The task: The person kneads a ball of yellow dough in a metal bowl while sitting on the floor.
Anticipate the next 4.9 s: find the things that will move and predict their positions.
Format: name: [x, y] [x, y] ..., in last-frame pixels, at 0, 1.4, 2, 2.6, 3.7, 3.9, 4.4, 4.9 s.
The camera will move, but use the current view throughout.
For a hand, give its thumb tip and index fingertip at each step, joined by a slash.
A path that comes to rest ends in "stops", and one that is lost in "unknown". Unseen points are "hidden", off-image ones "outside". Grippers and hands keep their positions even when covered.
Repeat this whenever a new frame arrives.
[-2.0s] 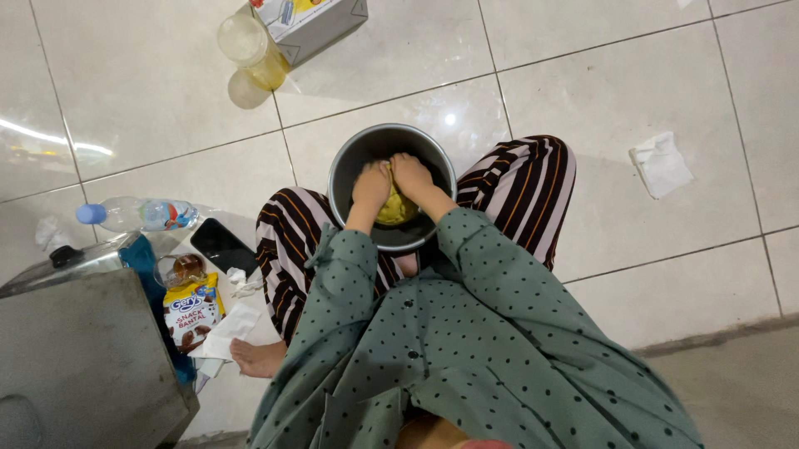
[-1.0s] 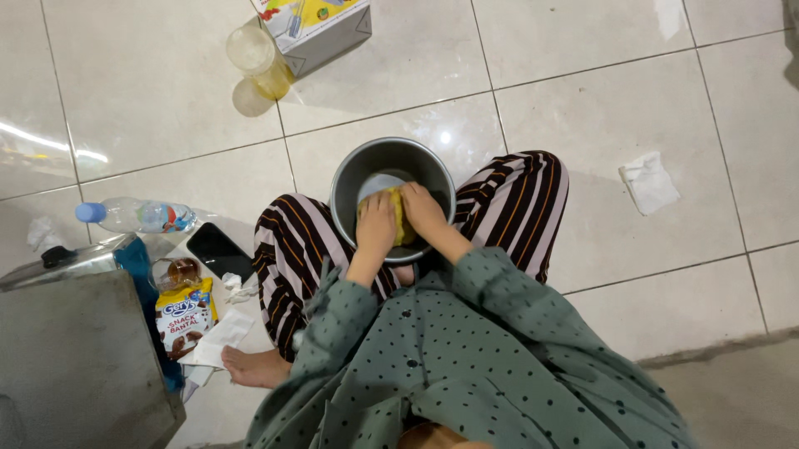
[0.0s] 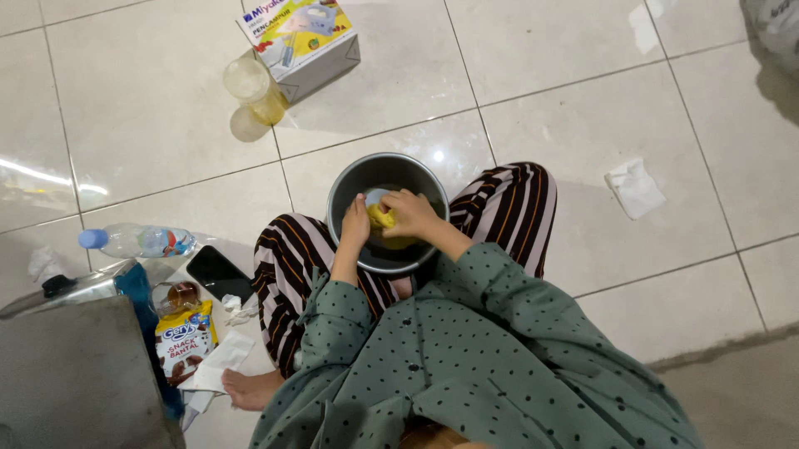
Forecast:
ball of yellow dough: [390, 222] [387, 215] [388, 221] [386, 222] [377, 200] [382, 210] [384, 210] [380, 220]
left hand: [358, 194]/[364, 197] [376, 183]/[374, 190] [376, 196]/[375, 196] [378, 211]/[372, 202] [371, 194]/[364, 182] [370, 197]/[362, 190] [378, 177]/[367, 177] [386, 216]/[373, 202]
right hand: [383, 235]/[386, 213] [379, 182]/[376, 181] [380, 194]/[379, 190] [386, 214]/[386, 208] [384, 198]/[384, 183] [395, 201]/[393, 194] [380, 178]/[379, 167] [394, 213]/[380, 202]

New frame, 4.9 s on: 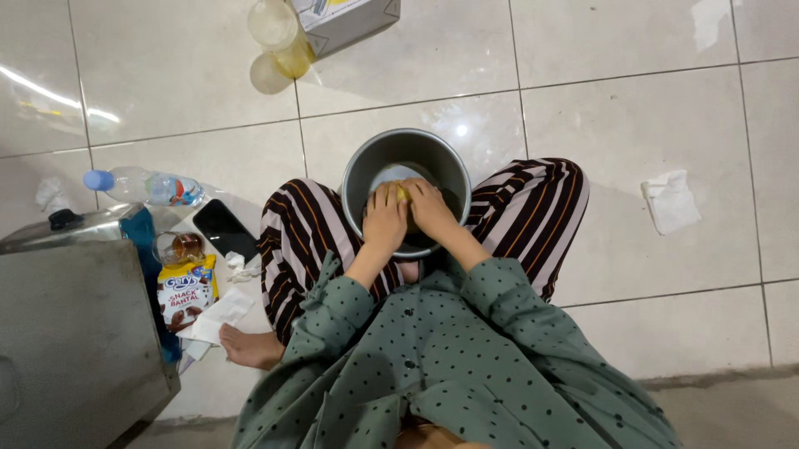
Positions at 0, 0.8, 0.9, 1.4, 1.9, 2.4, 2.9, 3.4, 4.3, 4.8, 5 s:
ball of yellow dough: [398, 203] [405, 206] [405, 205] [405, 203] [399, 196] [383, 198] [382, 204] [386, 191] [391, 177] [389, 190] [386, 187]
left hand: [405, 200]/[393, 183] [406, 196]/[393, 179] [405, 197]/[393, 179] [404, 186]/[392, 175] [398, 170]/[387, 166] [380, 175]/[370, 168] [370, 179]/[365, 173] [350, 169]/[361, 175] [380, 160]/[379, 140] [382, 197]/[375, 175] [381, 166]/[378, 156]
right hand: [414, 199]/[400, 185] [412, 196]/[399, 179] [412, 196]/[398, 179] [411, 190]/[399, 172] [404, 179]/[391, 162] [386, 182]/[373, 167] [372, 223]/[365, 173] [385, 194]/[398, 160] [396, 197]/[384, 159] [403, 227]/[388, 180] [400, 203]/[383, 157]

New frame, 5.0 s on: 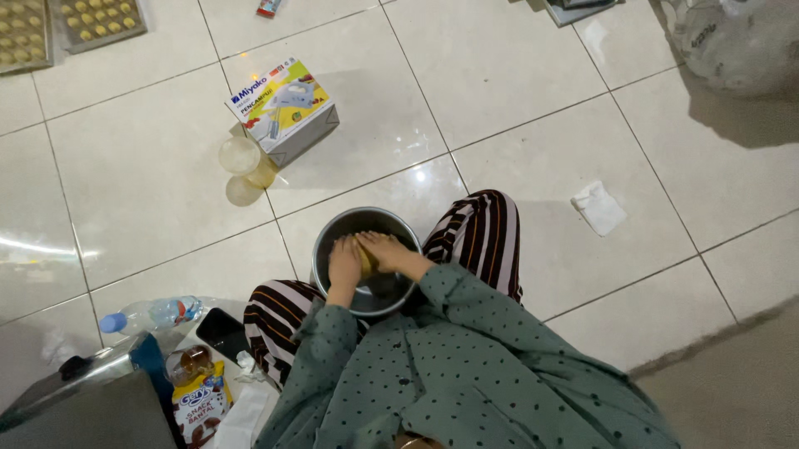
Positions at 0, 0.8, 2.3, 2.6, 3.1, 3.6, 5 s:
left hand: [356, 241]/[351, 234] [331, 241]/[335, 241] [367, 280]/[353, 258] [358, 259]/[347, 240] [362, 269]/[350, 250] [339, 247]/[333, 243] [370, 278]/[353, 241]
right hand: [379, 269]/[355, 234] [366, 279]/[346, 243] [397, 295]/[364, 257] [386, 272]/[355, 239] [387, 280]/[358, 247] [376, 279]/[359, 247] [364, 280]/[358, 241]

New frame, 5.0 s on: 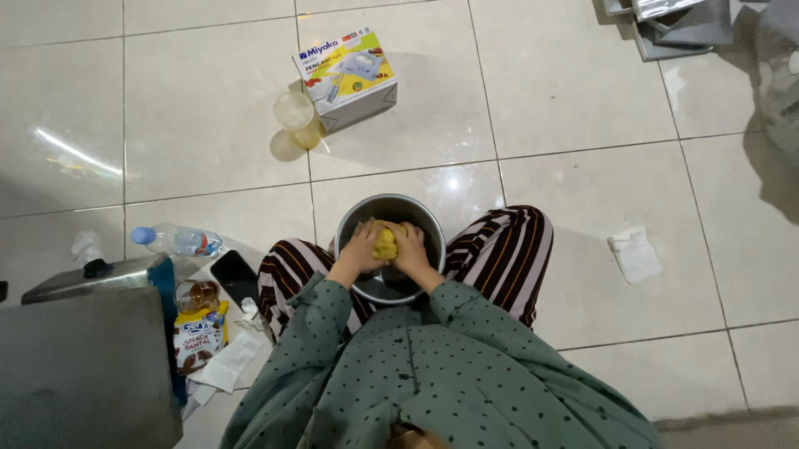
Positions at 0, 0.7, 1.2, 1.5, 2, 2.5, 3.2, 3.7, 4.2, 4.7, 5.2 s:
left hand: [388, 263]/[380, 224] [396, 268]/[381, 224] [392, 276]/[384, 236] [389, 270]/[385, 229] [379, 264]/[381, 230] [390, 267]/[382, 239] [382, 277]/[381, 261] [350, 243]/[345, 221] [346, 245]/[344, 221] [345, 229]/[346, 220] [348, 236]/[344, 222]
right hand: [383, 263]/[386, 224] [401, 259]/[391, 221] [410, 273]/[393, 234] [397, 262]/[391, 223] [398, 259]/[391, 227] [390, 264]/[386, 235] [406, 264]/[388, 242] [382, 278]/[366, 244] [389, 260]/[395, 212] [351, 240]/[359, 225] [387, 270]/[387, 240]

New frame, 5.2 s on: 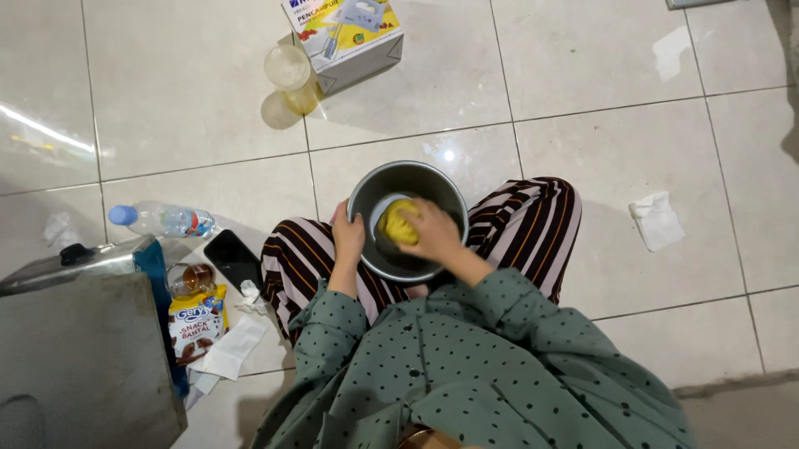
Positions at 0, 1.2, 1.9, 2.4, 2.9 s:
ball of yellow dough: [404, 222] [404, 219] [406, 200] [399, 211] [391, 234]
right hand: [401, 247]/[400, 215] [388, 233]/[387, 202] [404, 226]/[407, 198] [392, 215]/[406, 181] [389, 264]/[379, 230]

